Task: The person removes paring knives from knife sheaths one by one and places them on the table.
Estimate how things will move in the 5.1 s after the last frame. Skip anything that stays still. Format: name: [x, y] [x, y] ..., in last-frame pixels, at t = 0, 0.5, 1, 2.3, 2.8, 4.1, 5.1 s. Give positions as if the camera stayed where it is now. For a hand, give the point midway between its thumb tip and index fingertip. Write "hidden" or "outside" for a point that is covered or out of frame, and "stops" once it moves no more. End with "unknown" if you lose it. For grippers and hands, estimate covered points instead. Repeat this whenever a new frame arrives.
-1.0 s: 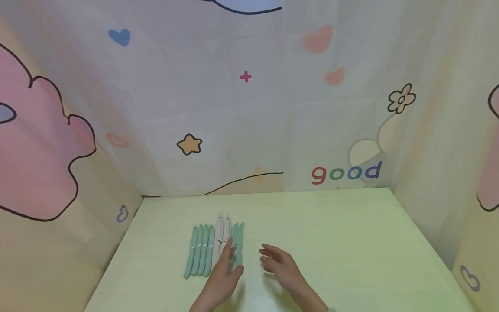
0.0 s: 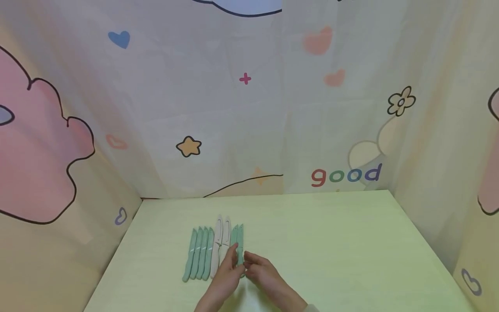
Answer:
green-handled paring knife: [240, 254] [243, 257] [247, 258] [251, 259] [258, 261] [274, 264] [281, 271]
green knife sheath: [241, 236] [243, 238] [248, 240] [249, 236] [256, 236] [274, 240] [280, 245]
left hand: [242, 247] [244, 245] [245, 245] [252, 251] [260, 252] [277, 257] [280, 237]
right hand: [247, 255] [250, 253] [254, 251] [259, 248] [261, 251] [273, 254] [278, 261]

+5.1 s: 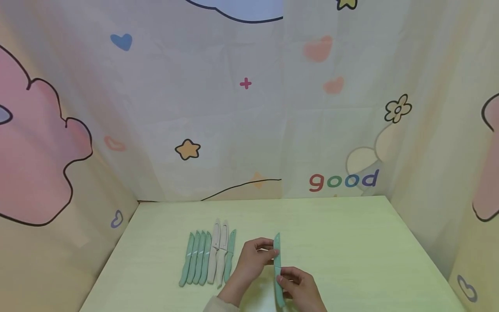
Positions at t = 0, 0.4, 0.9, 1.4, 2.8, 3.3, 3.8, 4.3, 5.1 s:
green-handled paring knife: [278, 276] [279, 276] [279, 277] [281, 278] [280, 285] [281, 287] [290, 275] [290, 264] [288, 250]
green knife sheath: [278, 250] [278, 250] [279, 251] [281, 251] [278, 245] [268, 237] [272, 245] [276, 251] [281, 249]
left hand: [278, 241] [278, 241] [280, 241] [281, 242] [278, 235] [269, 228] [273, 235] [275, 246] [280, 246]
right hand: [275, 266] [276, 266] [278, 267] [279, 270] [279, 279] [279, 281] [288, 268] [288, 259] [287, 249]

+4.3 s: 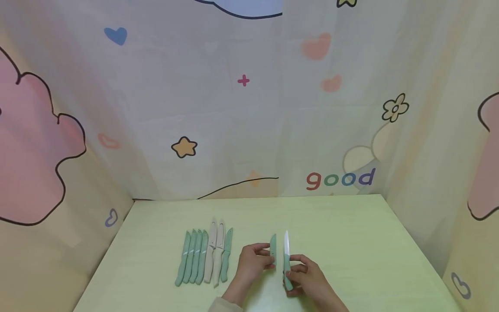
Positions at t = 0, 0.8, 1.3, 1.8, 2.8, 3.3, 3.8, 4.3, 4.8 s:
green-handled paring knife: [287, 263] [285, 249] [285, 242] [284, 236] [282, 229] stops
green knife sheath: [274, 250] [278, 248] [279, 240] [277, 231] stops
left hand: [273, 245] [277, 245] [277, 238] [275, 229] [274, 225] [276, 225] [275, 225] [274, 228] [262, 237]
right hand: [285, 258] [284, 247] [284, 241] [285, 235] [282, 229] [283, 227] [285, 227] [283, 229] [268, 237]

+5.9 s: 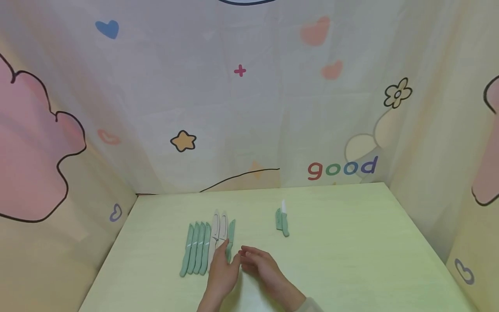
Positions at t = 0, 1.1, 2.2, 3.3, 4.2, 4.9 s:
green-handled paring knife: [229, 247] [234, 249] [239, 247] [245, 246] [259, 248] [269, 248]
green knife sheath: [232, 231] [231, 232] [237, 231] [245, 228] [257, 227] [267, 227]
left hand: [236, 240] [240, 241] [240, 239] [243, 239] [261, 244] [270, 245]
right hand: [246, 244] [244, 244] [249, 241] [253, 241] [260, 242] [268, 242]

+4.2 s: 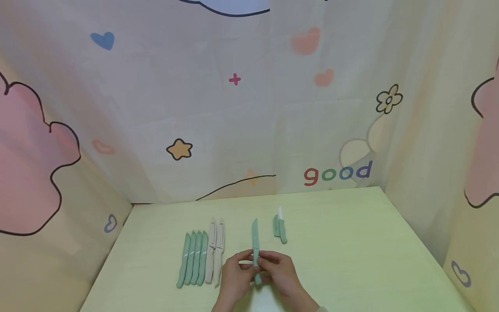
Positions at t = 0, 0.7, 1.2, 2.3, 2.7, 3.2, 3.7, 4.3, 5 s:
green-handled paring knife: [257, 255] [267, 255] [271, 255] [273, 263] [273, 266] [271, 267] [271, 267] [271, 268] [270, 271]
green knife sheath: [255, 234] [265, 233] [270, 234] [271, 240] [270, 241] [269, 242] stops
left hand: [259, 251] [268, 252] [273, 253] [270, 237] stops
right hand: [258, 249] [266, 249] [271, 251] [273, 255] [273, 257] [272, 260] [271, 260] [270, 260] [269, 264]

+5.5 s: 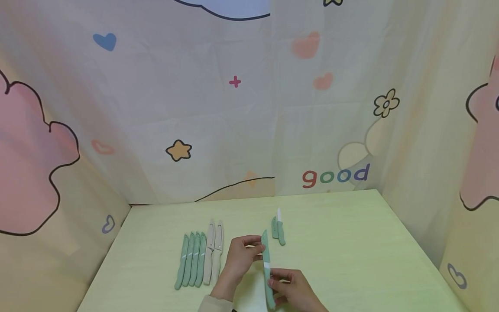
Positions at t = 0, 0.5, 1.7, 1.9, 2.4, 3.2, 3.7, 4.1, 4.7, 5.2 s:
green-handled paring knife: [267, 276] [268, 280] [269, 287] [271, 283] [272, 274] [272, 263] [273, 258] [273, 256] [271, 250] [268, 248]
green knife sheath: [265, 246] [264, 245] [258, 238] [257, 239] [261, 249] [265, 257] [267, 259] [266, 259] [264, 259] [262, 255]
left hand: [265, 238] [264, 237] [257, 229] [257, 230] [262, 240] [265, 246] [267, 249] [267, 250] [266, 248] [263, 246]
right hand: [267, 270] [267, 273] [269, 279] [270, 275] [271, 265] [272, 255] [273, 250] [272, 248] [271, 243] [268, 245]

